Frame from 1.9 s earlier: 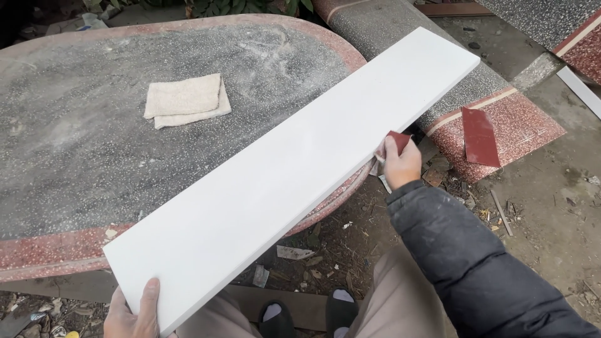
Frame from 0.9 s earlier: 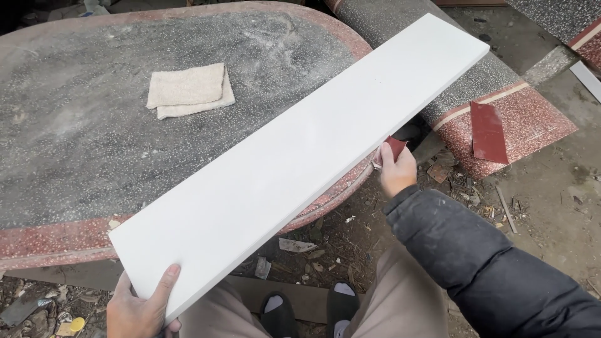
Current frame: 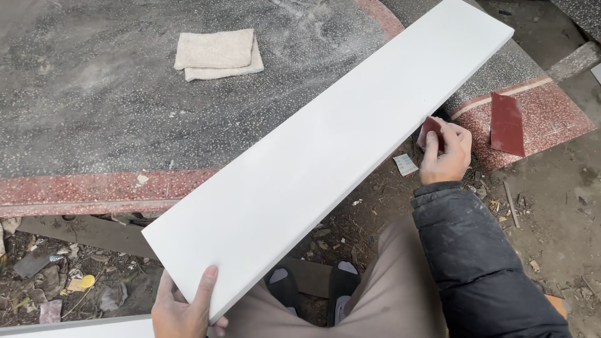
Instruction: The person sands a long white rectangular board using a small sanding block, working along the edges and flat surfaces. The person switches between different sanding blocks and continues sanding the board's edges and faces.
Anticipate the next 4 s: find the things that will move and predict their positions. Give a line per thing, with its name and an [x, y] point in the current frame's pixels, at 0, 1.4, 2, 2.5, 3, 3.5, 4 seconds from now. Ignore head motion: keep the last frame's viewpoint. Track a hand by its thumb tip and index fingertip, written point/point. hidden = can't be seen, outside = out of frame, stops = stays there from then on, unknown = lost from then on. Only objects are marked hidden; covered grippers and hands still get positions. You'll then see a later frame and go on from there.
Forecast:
long white board: [333, 150] [359, 142] stops
red sandpaper piece with blue-printed back: [431, 132] [415, 148] [413, 146] [423, 140] [404, 157] [386, 176] [433, 128]
left hand: [214, 265]/[195, 261] [326, 199]/[312, 134] [326, 202]/[313, 135] [326, 200]/[312, 135] [327, 205]/[313, 136] stops
right hand: [435, 135]/[433, 120] [411, 141]/[426, 134] [388, 145]/[407, 136] [405, 143]/[405, 140] [386, 164]/[381, 161] [371, 184]/[366, 187] [412, 128]/[411, 132]

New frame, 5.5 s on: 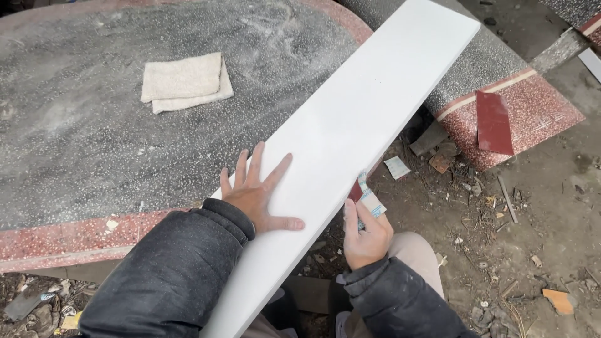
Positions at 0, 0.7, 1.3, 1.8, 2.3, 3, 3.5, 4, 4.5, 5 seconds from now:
long white board: [329, 155] [331, 157] [332, 148] [313, 161] [305, 161] [317, 151] [318, 139] [309, 145] [309, 148] [294, 160]
red sandpaper piece with blue-printed back: [366, 197] [358, 198] [323, 226] [292, 245] [275, 305] [245, 276] [259, 245] [260, 235] [261, 265] [265, 290]
left hand: [309, 231]/[289, 158] [305, 229]/[289, 153] [295, 198]/[290, 151] outside/[262, 319] [176, 300]/[224, 288] [233, 267]/[231, 252] [256, 228]/[242, 245] [249, 220]/[242, 238] [255, 254]/[245, 266] [208, 287]/[219, 284]
right hand: [349, 205]/[348, 203] [340, 212]/[339, 201] [310, 239]/[307, 236] [280, 267]/[277, 251] [279, 334]/[270, 322] [302, 156]/[308, 128] [283, 160]/[291, 129] [284, 164]/[289, 134] [285, 168]/[290, 136] [273, 287]/[256, 268]

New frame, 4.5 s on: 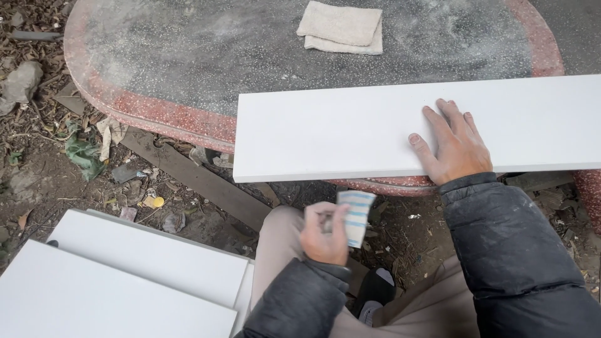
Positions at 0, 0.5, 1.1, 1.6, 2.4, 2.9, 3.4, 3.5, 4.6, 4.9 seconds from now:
long white board: [451, 128] [452, 128] [476, 151] [506, 108] [502, 114] [507, 115] [501, 113] [499, 113] [486, 124] [487, 123]
red sandpaper piece with blue-printed back: [353, 217] [368, 235] [511, 223] [459, 225] [466, 221] [492, 207] [421, 304] [421, 308] [464, 229] [415, 296]
left hand: [351, 206]/[338, 212] [314, 212]/[324, 214] [302, 244]/[308, 243] [410, 256]/[393, 221] [408, 253]/[399, 229] [418, 255]/[413, 237] [401, 248]/[398, 241] [402, 249]/[400, 238] [399, 245]/[397, 232] [398, 242]/[392, 229]
right hand: [413, 139]/[426, 113] [376, 236]/[367, 213] [510, 233]/[490, 233] [462, 250]/[466, 226] [473, 233]/[481, 210] [496, 215]/[502, 200] [432, 321]/[428, 288] [439, 308]/[430, 282] [462, 243]/[466, 224] [414, 297]/[409, 271]

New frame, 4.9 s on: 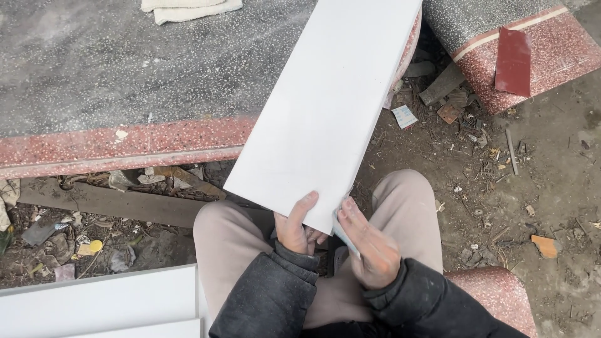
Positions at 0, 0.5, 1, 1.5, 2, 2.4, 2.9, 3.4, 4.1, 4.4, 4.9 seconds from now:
long white board: [352, 47] [353, 47] [352, 40] [355, 43] [352, 46] [349, 44] [352, 48] [352, 51] [354, 37] [352, 40] [371, 49]
red sandpaper piece with blue-printed back: [344, 235] [368, 146] [347, 183] [329, 214] [321, 231] [315, 238] [324, 231] [345, 200] [352, 152] [372, 142] [440, 170]
left hand: [316, 192]/[311, 181] [317, 195]/[309, 183] [311, 186]/[303, 175] [298, 192]/[297, 178] [293, 192]/[293, 182] [297, 188]/[293, 189] [299, 192]/[293, 182] [302, 192]/[301, 184] [298, 192]/[306, 188] [298, 193]/[304, 186] [354, 227]/[360, 231]
right hand: [344, 237]/[333, 215] [375, 154]/[371, 135] [354, 187]/[343, 168] [342, 226]/[325, 208] [324, 241]/[314, 230] [318, 245]/[307, 237] [332, 240]/[315, 231] [359, 207]/[338, 190] [372, 162]/[355, 143] [381, 156]/[372, 129] [430, 181]/[429, 180]

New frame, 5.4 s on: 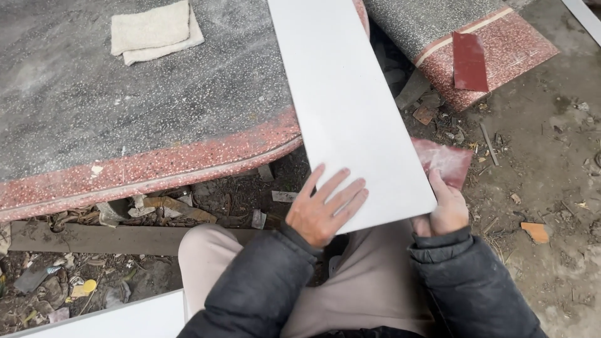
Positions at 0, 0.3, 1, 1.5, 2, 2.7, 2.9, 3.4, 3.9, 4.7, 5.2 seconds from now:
long white board: [331, 61] [357, 25] outside outside outside outside outside outside outside outside outside
red sandpaper piece with blue-printed back: [443, 165] [534, 164] [493, 95] [543, 97] [519, 101] [445, 116] [557, 85] [574, 90] [463, 126] [431, 132] [537, 92]
left hand: [354, 204]/[370, 193] [381, 143]/[392, 138] [428, 95]/[444, 51] [443, 102]/[453, 67] [462, 93]/[468, 56] [470, 71]/[477, 44] [474, 82]/[487, 47] [477, 84]/[487, 50] [468, 92]/[470, 54] [466, 77]/[471, 54] [471, 88]/[475, 51]
right hand: [432, 165]/[418, 169] [526, 178]/[532, 165] [499, 102]/[509, 69] [534, 110]/[565, 78] [524, 110]/[553, 75] [451, 117]/[469, 85] [548, 104]/[582, 61] [563, 100]/[599, 66] [484, 128]/[500, 96] [427, 137]/[444, 111] [535, 111]/[572, 67]

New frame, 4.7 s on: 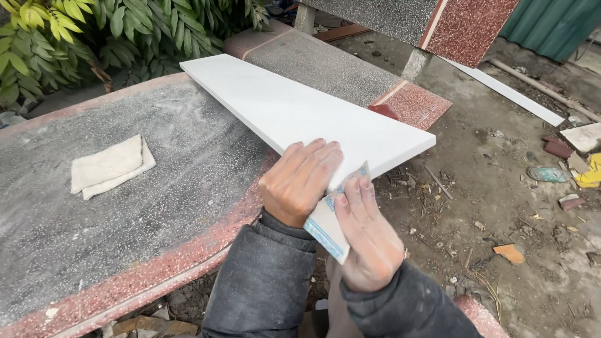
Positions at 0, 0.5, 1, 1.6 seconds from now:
long white board: [280, 105] [275, 109] [271, 113] [252, 152]
red sandpaper piece with blue-printed back: [333, 216] [391, 174] [406, 165] [410, 204]
left hand: [347, 169]/[343, 154] [353, 177]/[342, 154] [337, 186]/[337, 162] [291, 273]/[288, 234]
right hand: [335, 219]/[335, 199] [394, 187]/[403, 154] [405, 177]/[410, 154] [409, 211]/[407, 215]

